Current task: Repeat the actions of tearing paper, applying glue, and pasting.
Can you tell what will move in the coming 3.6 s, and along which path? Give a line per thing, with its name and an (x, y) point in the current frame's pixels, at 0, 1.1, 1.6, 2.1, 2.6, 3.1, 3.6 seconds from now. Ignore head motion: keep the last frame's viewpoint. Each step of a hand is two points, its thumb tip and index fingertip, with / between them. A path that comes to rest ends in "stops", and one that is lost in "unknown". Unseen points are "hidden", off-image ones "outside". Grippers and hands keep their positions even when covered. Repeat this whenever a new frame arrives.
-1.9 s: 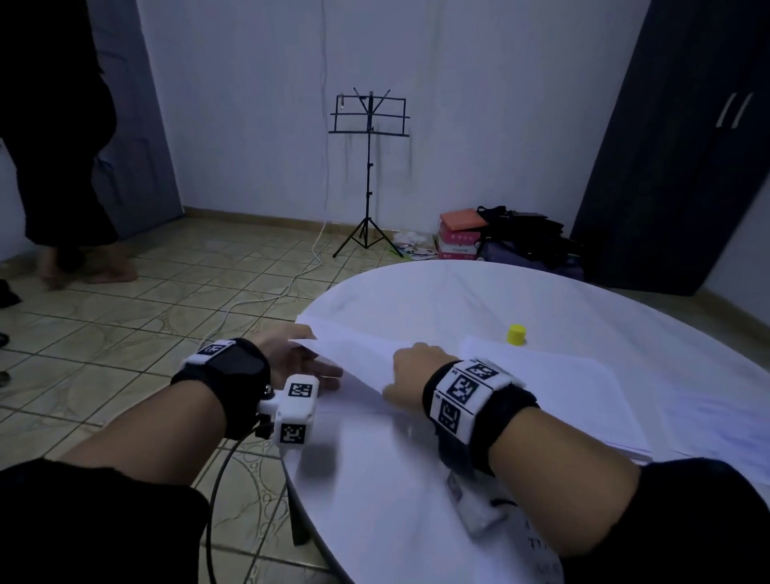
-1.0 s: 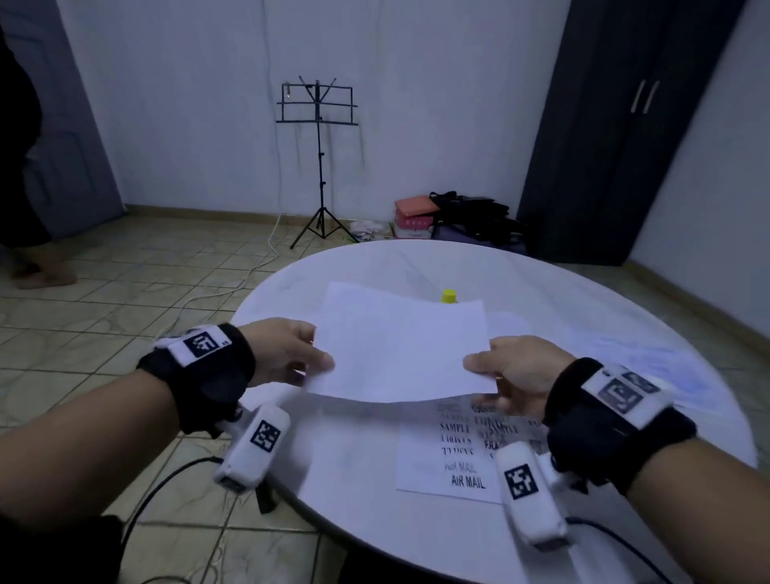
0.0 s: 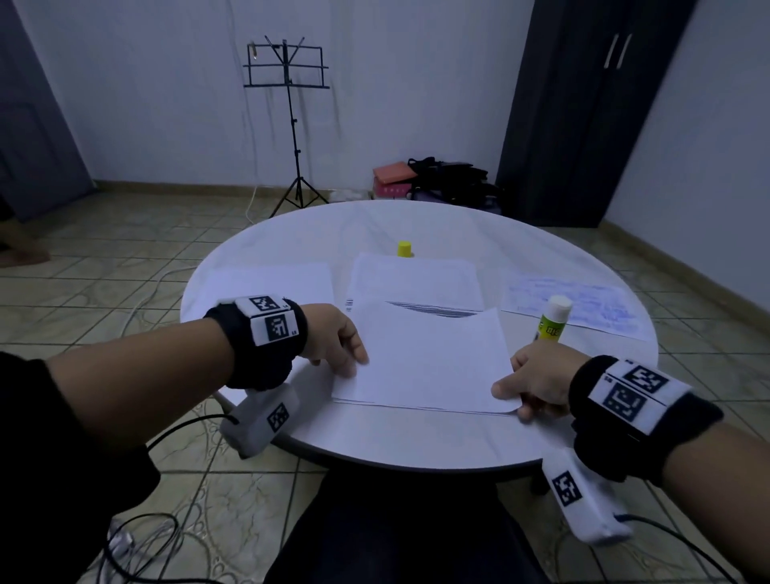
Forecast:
blank white paper sheet: (423, 355) (429, 360) (439, 373) (418, 363) (409, 369) (418, 371) (397, 293)
left hand: (355, 372)/(366, 361) (356, 377)/(367, 362) (474, 396)/(463, 331) (356, 400)/(363, 321) (346, 410)/(361, 326) (367, 372)/(357, 308) (336, 284)/(352, 264)
right hand: (495, 394)/(515, 382) (501, 398)/(510, 374) (495, 394)/(498, 373) (483, 402)/(458, 359) (467, 412)/(454, 346) (506, 423)/(473, 342) (449, 324)/(458, 325)

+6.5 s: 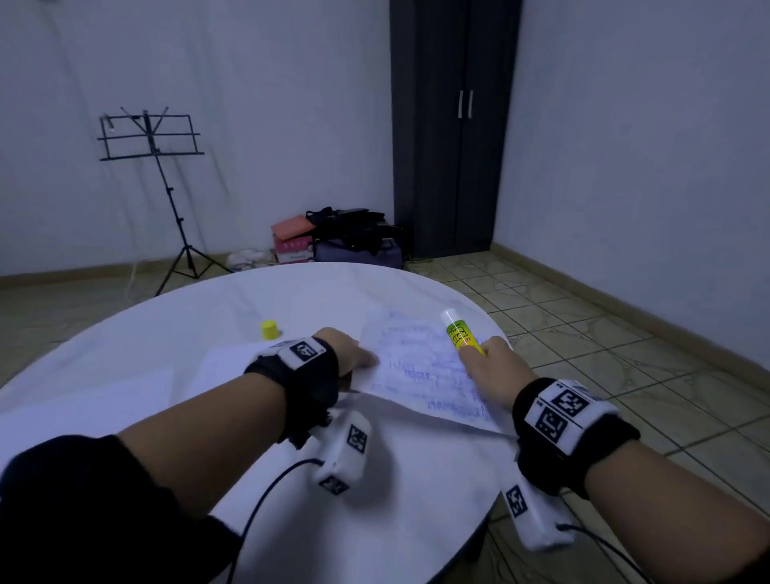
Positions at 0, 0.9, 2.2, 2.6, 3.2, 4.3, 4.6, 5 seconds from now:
paper sheet with blue writing: (427, 370) (191, 565) (236, 539) stops
blank white paper sheet: (84, 412) (84, 412) (84, 412) (84, 412) (84, 412) (84, 412) (84, 412) (44, 426)
yellow glue stick: (462, 336) (176, 441) (249, 540) (353, 428) (412, 406) (405, 403) stops
left hand: (376, 359)/(357, 353) outside/(219, 505) outside/(213, 466) outside/(221, 479) outside/(207, 470) (29, 465)/outside (3, 443)/outside outside
right hand: (459, 347)/(472, 361) (185, 426)/(206, 421) (255, 526)/(280, 519) (350, 416)/(371, 417) (413, 431)/(407, 410) (75, 491)/(108, 473) (84, 489)/(106, 470) (67, 492)/(113, 469)

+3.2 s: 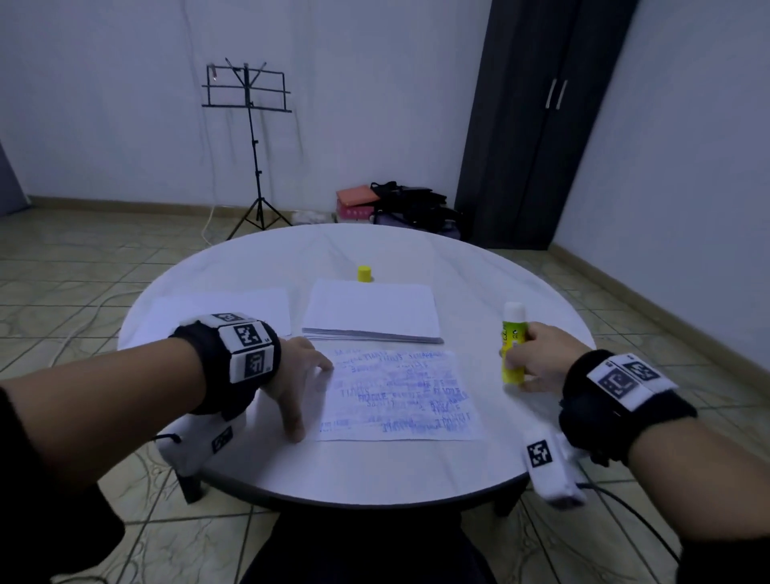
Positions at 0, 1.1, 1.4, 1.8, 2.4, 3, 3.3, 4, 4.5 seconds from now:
blank white paper sheet: (217, 308) (217, 308) (217, 308) (215, 309) (331, 274) (395, 377) (392, 384) stops
left hand: (302, 441)/(329, 365) (194, 334)/(154, 330) (176, 313)/(143, 326) (151, 317)/(148, 323) (246, 293)/(236, 295) (322, 401)/(326, 392) (319, 411)/(326, 402) (310, 420)/(317, 409) (311, 424)/(317, 412)
right hand: (507, 368)/(501, 350) (233, 357)/(255, 350) (235, 359)/(254, 347) (227, 357)/(256, 349) (372, 324)/(385, 309) (454, 407)/(475, 403) (453, 413)/(471, 403) (449, 417)/(464, 415) (446, 418)/(465, 414)

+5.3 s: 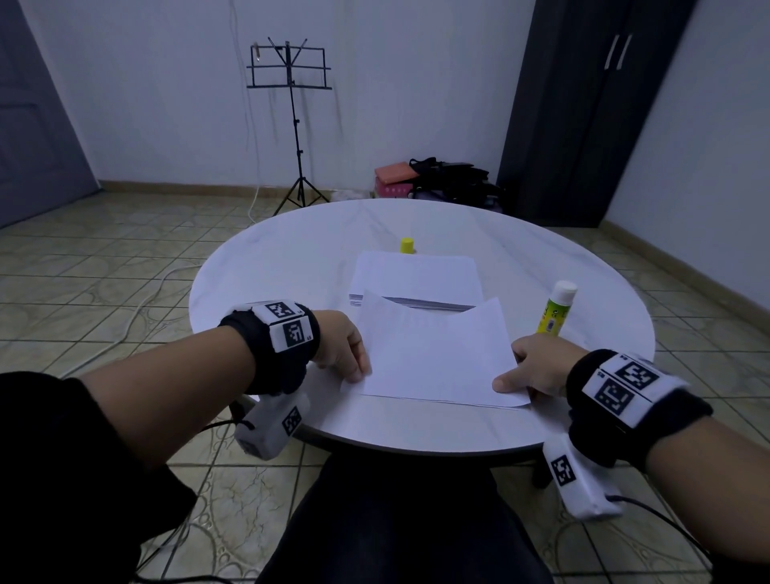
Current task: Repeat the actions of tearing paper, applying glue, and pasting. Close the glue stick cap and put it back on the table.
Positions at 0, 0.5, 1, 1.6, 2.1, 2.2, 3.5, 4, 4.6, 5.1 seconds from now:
blank white paper sheet: (436, 352) (436, 360) (485, 361) (424, 355) (439, 354) (433, 353) (417, 264) (388, 252) stops
yellow glue stick: (556, 312) (556, 312) (556, 312) (556, 312) (556, 312) (556, 312) (556, 312) (556, 312) (539, 299) (428, 224)
left hand: (359, 380)/(367, 371) (354, 377)/(348, 367) (489, 398)/(473, 348) (372, 393)/(376, 325) (376, 381)/(378, 291) (385, 353)/(374, 280) (387, 312)/(367, 258) (428, 289)/(409, 250) (546, 296)/(540, 298) (422, 212)/(431, 210)
right hand: (491, 385)/(508, 380) (509, 397)/(502, 356) (508, 394)/(502, 357) (450, 397)/(421, 343) (517, 407)/(491, 350) (516, 406)/(489, 350) (444, 314)/(463, 268) (447, 344)/(461, 322) (549, 303)/(554, 332) (432, 252)/(449, 249)

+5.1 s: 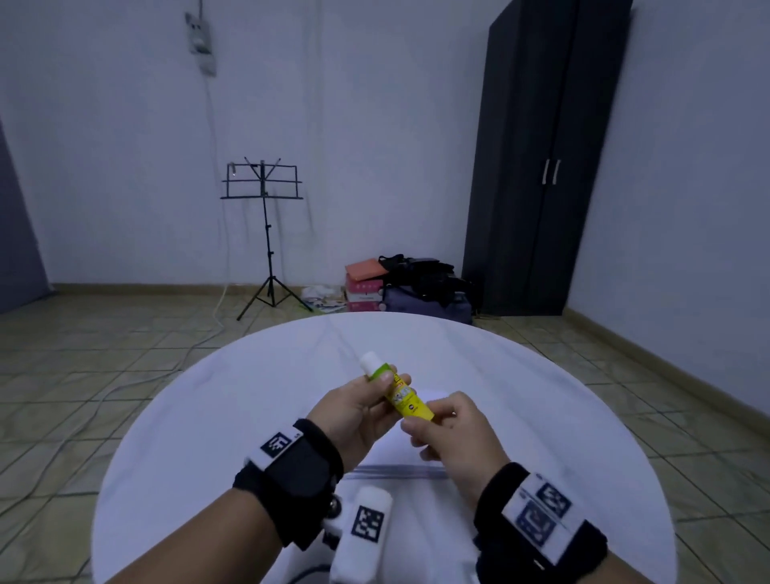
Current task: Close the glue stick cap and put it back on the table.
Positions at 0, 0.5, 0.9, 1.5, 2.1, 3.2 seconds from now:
yellow glue stick: (397, 388) (342, 374) (332, 365) (329, 403) (355, 439) (391, 464)
yellow glue stick cap: (377, 379) (377, 379) (377, 379) (377, 379) (368, 381) (393, 424)
left hand: (390, 374)/(400, 371) (335, 358)/(348, 362) (324, 349)/(337, 352) (330, 389)/(334, 393) (363, 452)/(366, 428) (403, 484)/(398, 468)
right hand: (403, 422)/(423, 418) (354, 396)/(369, 388) (353, 354)/(345, 374) (371, 366)/(365, 354) (371, 379)/(365, 369) (386, 431)/(388, 405)

